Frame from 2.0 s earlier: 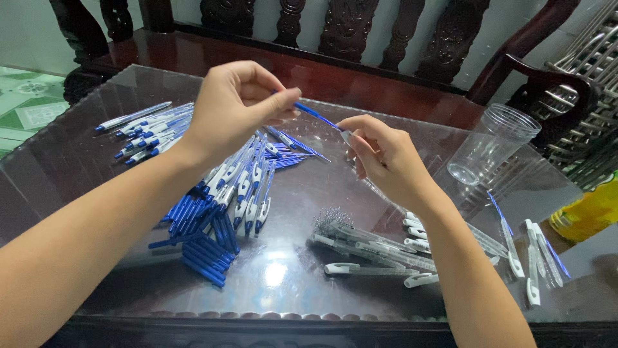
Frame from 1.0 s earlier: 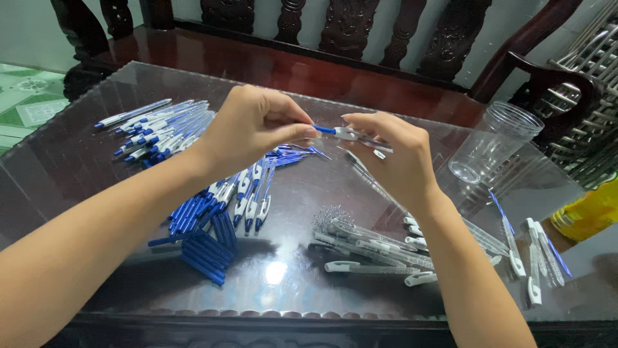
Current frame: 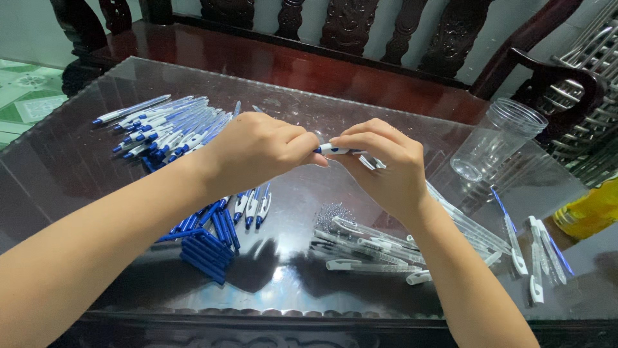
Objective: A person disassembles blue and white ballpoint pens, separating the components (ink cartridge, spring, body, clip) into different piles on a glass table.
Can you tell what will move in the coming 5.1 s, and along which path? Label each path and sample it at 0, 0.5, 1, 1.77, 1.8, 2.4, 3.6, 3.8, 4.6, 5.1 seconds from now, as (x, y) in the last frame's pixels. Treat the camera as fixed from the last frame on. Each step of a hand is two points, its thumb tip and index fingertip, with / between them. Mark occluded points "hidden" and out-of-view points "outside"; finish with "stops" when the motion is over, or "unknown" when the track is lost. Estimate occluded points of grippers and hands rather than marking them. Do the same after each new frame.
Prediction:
clear pen barrel with white clip: (346, 150) (267, 105) hidden hidden hidden hidden hidden hidden hidden hidden
clear pen barrel with white clip: hidden (371, 169) (368, 166) (343, 157) (341, 160) (341, 155) (370, 121) (362, 126) (356, 130) (364, 134)
left hand: (323, 155)/(300, 151) (242, 114)/(241, 118) (190, 149)/(187, 140) (326, 179)/(331, 165) (331, 180)/(337, 166) (334, 153)/(319, 149) (283, 166)/(280, 162) (277, 165)/(274, 161) (272, 164)/(273, 155) (290, 116)/(299, 100)
right hand: (333, 147)/(332, 141) (368, 154)/(365, 118) (371, 165)/(365, 159) (338, 161)/(325, 124) (335, 164)/(320, 123) (351, 162)/(336, 139) (370, 120)/(360, 99) (360, 128)/(349, 109) (354, 134)/(342, 117) (363, 140)/(351, 121)

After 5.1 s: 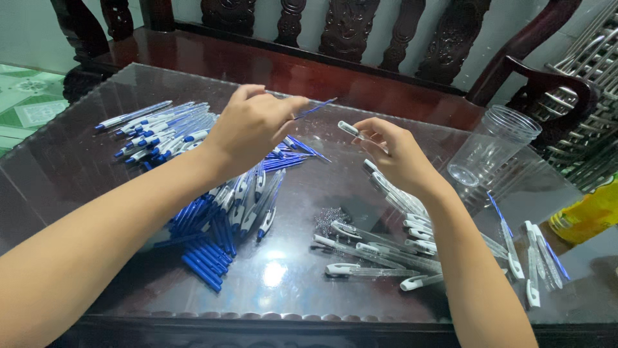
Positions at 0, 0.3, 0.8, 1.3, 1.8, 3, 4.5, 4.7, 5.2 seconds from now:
clear pen barrel with white clip: (363, 138) (357, 143) (348, 154) (347, 166) (346, 168) (357, 152) (348, 152) (347, 151) (226, 89)
blue ink refill: (311, 110) (315, 127) (317, 141) (318, 157) (315, 160) (322, 143) hidden hidden hidden
blue pen plunger tube: hidden hidden hidden hidden hidden (287, 135) (317, 155) (315, 152) hidden
left hand: (291, 121)/(300, 106) (283, 124)/(288, 128) (289, 140)/(294, 143) (226, 215)/(240, 203) (219, 243)/(236, 237) (282, 137)/(292, 132) (322, 163)/(292, 162) (320, 155)/(298, 152) (198, 112)/(210, 120)
right hand: (362, 145)/(350, 126) (354, 148)/(340, 131) (345, 159)/(316, 134) (336, 163)/(314, 151) (333, 167)/(315, 158) (343, 149)/(325, 136) (326, 152)/(327, 135) (328, 152)/(328, 135) (382, 159)/(380, 158)

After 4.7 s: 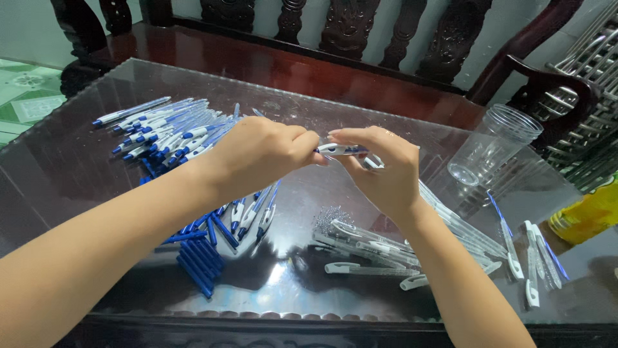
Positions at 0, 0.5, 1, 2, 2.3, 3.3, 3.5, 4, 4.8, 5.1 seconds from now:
clear pen barrel with white clip: (348, 150) (225, 85) hidden hidden hidden hidden hidden hidden hidden hidden
clear pen barrel with white clip: hidden hidden hidden (341, 177) (339, 177) (338, 168) (340, 166) (339, 166) (340, 168) (339, 150)
left hand: (321, 154)/(298, 150) (197, 109)/(209, 117) (171, 140)/(175, 143) (260, 145)/(251, 160) (282, 178)/(273, 178) (301, 179)/(304, 177) (302, 176)/(304, 177) (296, 158)/(294, 166) (302, 161)/(303, 164) (297, 146)/(298, 144)
right hand: (329, 150)/(329, 133) (383, 157)/(381, 156) (393, 185)/(387, 177) (328, 192)/(326, 189) (326, 194)/(327, 183) (314, 185)/(310, 165) (323, 184)/(318, 163) (327, 176)/(322, 164) (328, 177)/(321, 163) (333, 158)/(321, 146)

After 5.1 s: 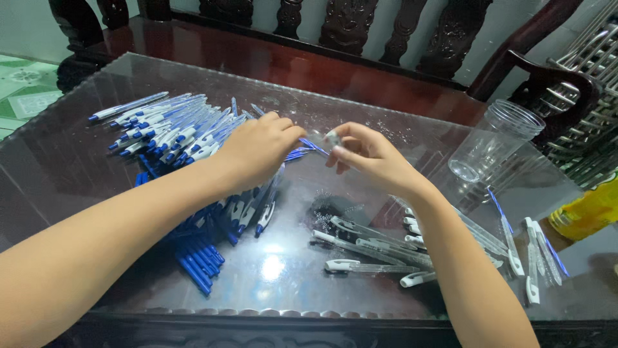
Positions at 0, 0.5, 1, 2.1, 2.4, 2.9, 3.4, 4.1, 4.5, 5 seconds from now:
clear pen barrel with white clip: (338, 145) (344, 149) (337, 163) (358, 148) (362, 147) (344, 164) (344, 166) (351, 155) stops
blue ink refill: hidden hidden hidden (316, 138) (319, 137) (314, 159) (309, 160) (319, 144) (315, 136) (315, 134)
blue pen plunger tube: hidden hidden hidden hidden hidden hidden hidden (304, 134) (295, 102) (291, 104)
left hand: (296, 141)/(297, 139) (264, 161)/(263, 155) (264, 161)/(264, 157) (281, 133)/(287, 138) (276, 132)/(284, 138) (315, 161)/(306, 141) (218, 226)/(237, 221) (298, 151)/(312, 132) (298, 104)/(300, 71) (295, 109)/(294, 80)
right hand: (332, 152)/(320, 141) (336, 151)/(321, 132) (328, 168)/(311, 152) (353, 155)/(337, 140) (355, 152)/(341, 136) (332, 169)/(311, 153) (333, 172)/(312, 158) (340, 159)/(321, 138) stops

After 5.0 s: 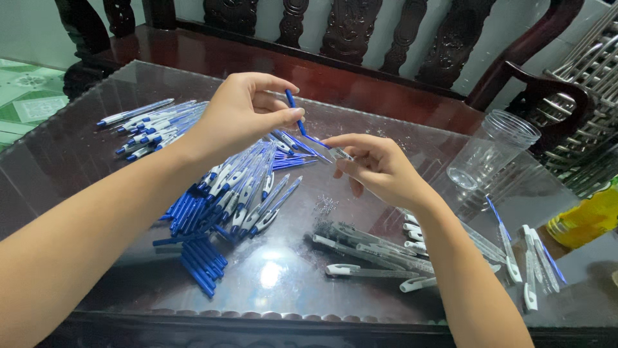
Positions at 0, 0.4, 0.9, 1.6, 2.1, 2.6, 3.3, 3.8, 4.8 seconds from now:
clear pen barrel with white clip: (353, 164) (362, 163) (355, 154) (343, 157) (344, 155) (348, 155) (240, 122) hidden hidden
blue ink refill: (318, 142) (330, 134) hidden hidden hidden hidden hidden hidden hidden
blue pen plunger tube: (295, 112) (310, 117) (320, 142) (312, 155) hidden hidden hidden hidden hidden
clear pen barrel with white clip: hidden hidden hidden hidden hidden hidden hidden (369, 174) (352, 165)
left hand: (300, 117)/(298, 89) (298, 102)/(301, 93) (303, 135)/(301, 140) (311, 160)/(302, 156) (322, 148)/(313, 179) (324, 151)/(313, 173) (213, 133)/(218, 140) (212, 143)/(208, 148) (317, 199)/(302, 185)
right hand: (341, 165)/(324, 143) (347, 157)/(332, 133) (338, 157)/(332, 141) (334, 160)/(328, 145) (335, 158)/(329, 141) (340, 159)/(332, 137) (376, 171)/(374, 156) (368, 182)/(368, 170) (327, 181)/(325, 167)

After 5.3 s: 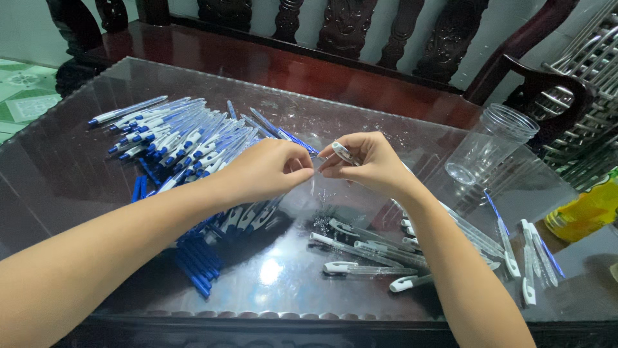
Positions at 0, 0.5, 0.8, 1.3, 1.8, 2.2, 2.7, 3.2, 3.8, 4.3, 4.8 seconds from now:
clear pen barrel with white clip: (350, 159) (343, 162) (343, 161) (338, 158) (359, 155) (349, 150) (354, 144) (356, 142) (339, 167) stops
blue ink refill: hidden hidden hidden hidden hidden hidden (319, 140) (317, 134) (306, 155) (307, 164) (307, 163)
left hand: (309, 173)/(310, 175) (304, 148)/(308, 153) (301, 153)/(308, 153) (315, 154)/(308, 153) (272, 159)/(272, 158) (267, 166)/(268, 158) (281, 145)/(279, 140) (273, 129)/(280, 134) (287, 161)/(290, 142) (179, 225)/(195, 212) (199, 232)/(211, 212)
right hand: (322, 177)/(320, 158) (323, 171)/(315, 161) (322, 168)/(314, 159) (322, 163)/(313, 153) (340, 137)/(326, 126) (334, 145)/(322, 135) (347, 136)/(340, 129) (353, 140)/(343, 128) (330, 167)/(310, 156) (331, 171)/(318, 163) (331, 170)/(316, 163)

